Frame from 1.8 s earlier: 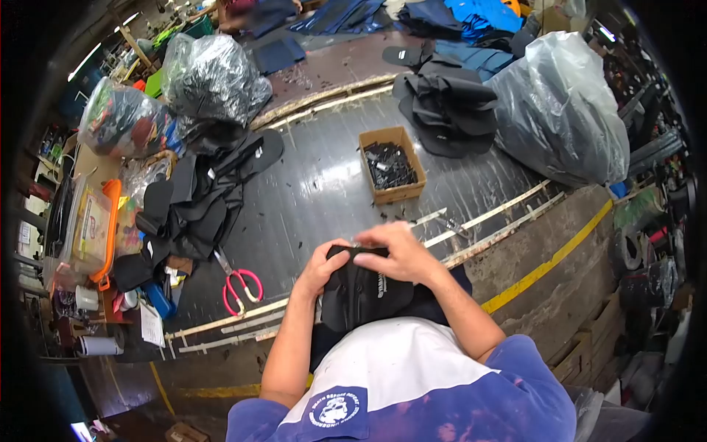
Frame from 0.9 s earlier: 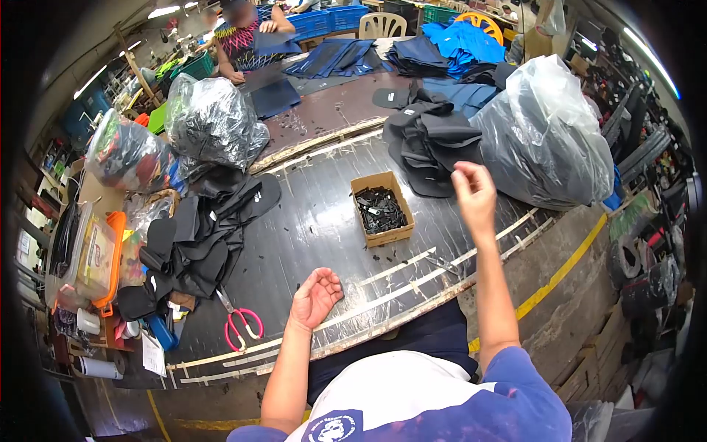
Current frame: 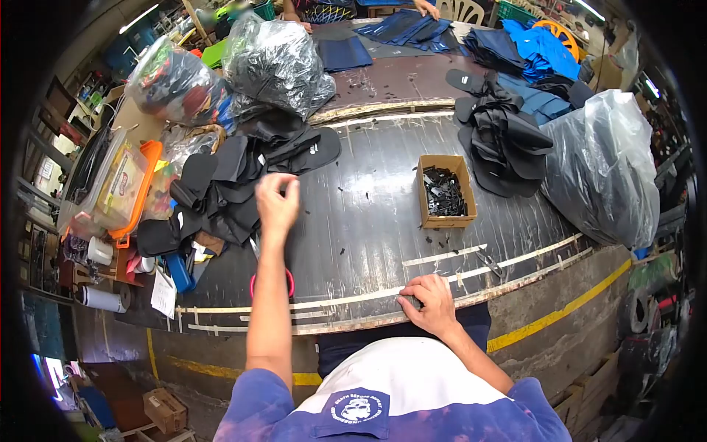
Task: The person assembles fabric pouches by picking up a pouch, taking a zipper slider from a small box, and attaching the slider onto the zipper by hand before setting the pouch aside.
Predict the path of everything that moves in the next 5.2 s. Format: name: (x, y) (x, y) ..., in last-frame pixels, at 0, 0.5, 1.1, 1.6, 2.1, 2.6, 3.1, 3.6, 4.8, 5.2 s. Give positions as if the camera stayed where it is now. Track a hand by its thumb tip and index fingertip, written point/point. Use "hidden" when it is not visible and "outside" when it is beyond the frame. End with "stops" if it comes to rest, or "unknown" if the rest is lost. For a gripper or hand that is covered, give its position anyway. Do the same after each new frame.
black Yamaha fabric pouch: (231, 160) (245, 157) (388, 247) (403, 255) (453, 296) (456, 295) (463, 301) (449, 305) (441, 312) (440, 300)
left hand: (295, 182)/(292, 179) (266, 176)/(260, 167) (381, 290)/(379, 268) (403, 293)/(397, 255) (442, 312)/(445, 280) (430, 287)/(428, 264) (445, 306)/(447, 279) (437, 277)/(440, 274) (430, 265)/(431, 267) (433, 274)/(433, 267)
right hand: (404, 299)/(407, 293) (403, 300)/(406, 293) (419, 297)/(422, 281) (422, 294)/(426, 291) (441, 340)/(439, 319) (474, 341)/(470, 319) (480, 285)/(492, 250) (454, 282)/(463, 253) (435, 291)/(452, 267) (446, 279)/(459, 251)

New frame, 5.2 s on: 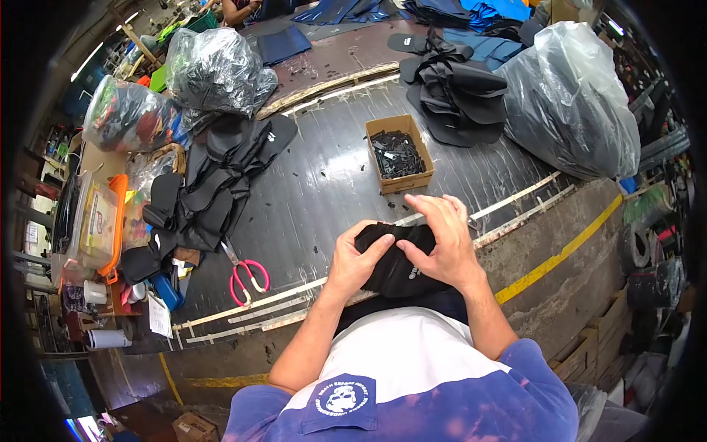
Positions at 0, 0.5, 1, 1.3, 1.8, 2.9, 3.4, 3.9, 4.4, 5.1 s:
black Yamaha fabric pouch: (400, 263) (401, 277) (404, 277) (397, 268) (400, 258) (395, 254) (399, 263) (398, 266) stops
small black zipper slider: hidden hidden hidden hidden hidden (395, 196) (392, 215) (398, 213) (393, 217) (387, 221)
left hand: (391, 238)/(390, 231) (386, 238)/(384, 230) (394, 244)/(390, 237) (382, 235)/(375, 230) (375, 231)/(366, 226) (378, 218)/(375, 213) (382, 223)/(377, 221) (386, 226)/(382, 224) (384, 224)/(381, 224) (379, 227)/(377, 228)
right hand: (404, 240)/(410, 208) (401, 240)/(399, 232) (398, 234)/(401, 235) (393, 218)/(397, 218) (385, 152)/(385, 141) (403, 191)/(400, 182) (398, 212)/(391, 207) (402, 208)/(395, 202) (397, 211)/(396, 200) (393, 218)/(393, 198)

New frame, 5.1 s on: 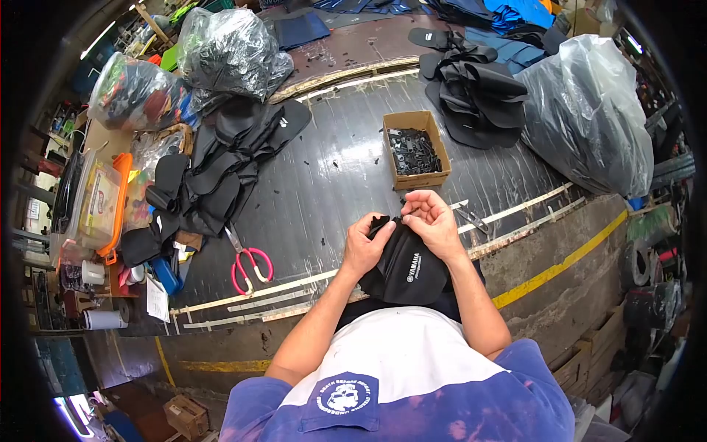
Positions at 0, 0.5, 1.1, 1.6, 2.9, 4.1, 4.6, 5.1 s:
right hand: (406, 216)/(408, 196) (406, 214)/(405, 193) (409, 210)/(408, 199) (408, 213)/(407, 196) (402, 217)/(400, 211) (405, 215)/(401, 210) (402, 217)/(397, 212) (400, 222)/(396, 215)

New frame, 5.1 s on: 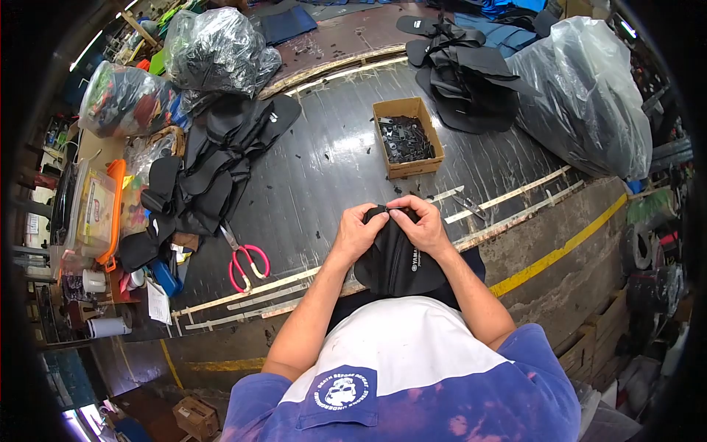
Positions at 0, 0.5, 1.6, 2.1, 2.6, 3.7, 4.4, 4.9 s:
black Yamaha fabric pouch: (399, 256) (400, 258) (385, 227) (372, 235) (388, 269) (391, 259) stops
left hand: (385, 215)/(386, 217) (387, 222)/(386, 221) (362, 200)/(372, 205) (368, 219)/(363, 187) (384, 266)/(364, 228) (386, 227)/(385, 220) (391, 225)/(388, 218) (392, 227)/(387, 222)
right hand: (394, 211)/(390, 205) (392, 209)/(391, 199) (387, 234)/(398, 212) (373, 264)/(393, 251) (387, 252)/(393, 240) (403, 231)/(412, 224) (398, 215)/(400, 217) (399, 163)/(403, 159)

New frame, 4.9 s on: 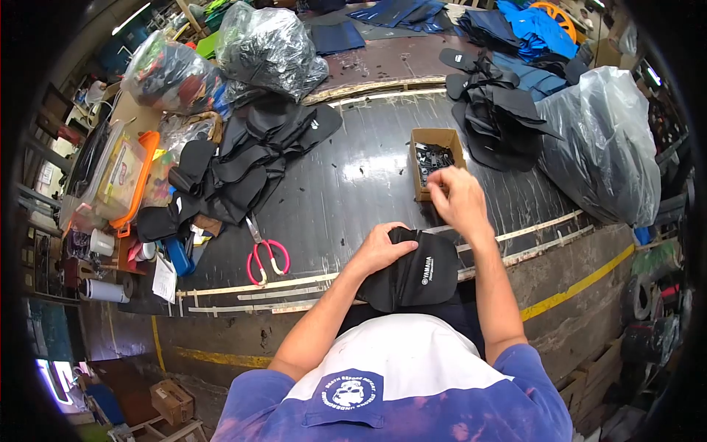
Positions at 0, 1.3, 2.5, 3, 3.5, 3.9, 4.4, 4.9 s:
right hand: (432, 186)/(436, 183) (442, 170)/(442, 167) (436, 224)/(430, 216) (427, 226)/(425, 217) (426, 227)/(423, 219) (424, 227)/(423, 219) (423, 232)/(423, 223) (420, 234)/(420, 225)

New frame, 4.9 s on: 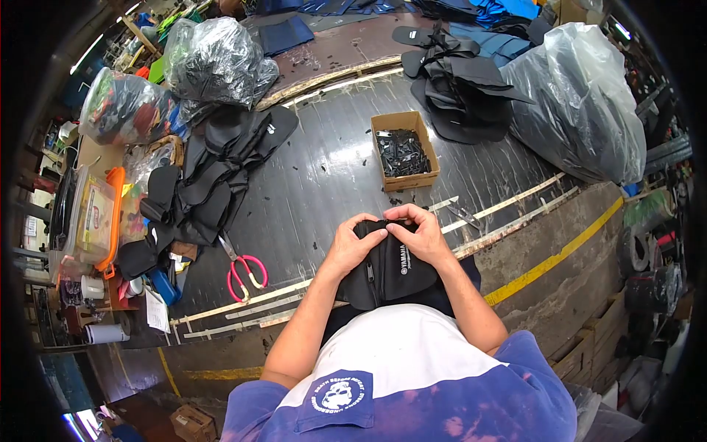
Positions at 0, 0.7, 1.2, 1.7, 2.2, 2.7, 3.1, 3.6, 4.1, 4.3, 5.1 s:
left hand: (386, 233)/(380, 226) (379, 229)/(377, 224) (378, 229)/(378, 225) (377, 233)/(379, 232) (378, 232)/(379, 234) (384, 239)/(384, 236) stops

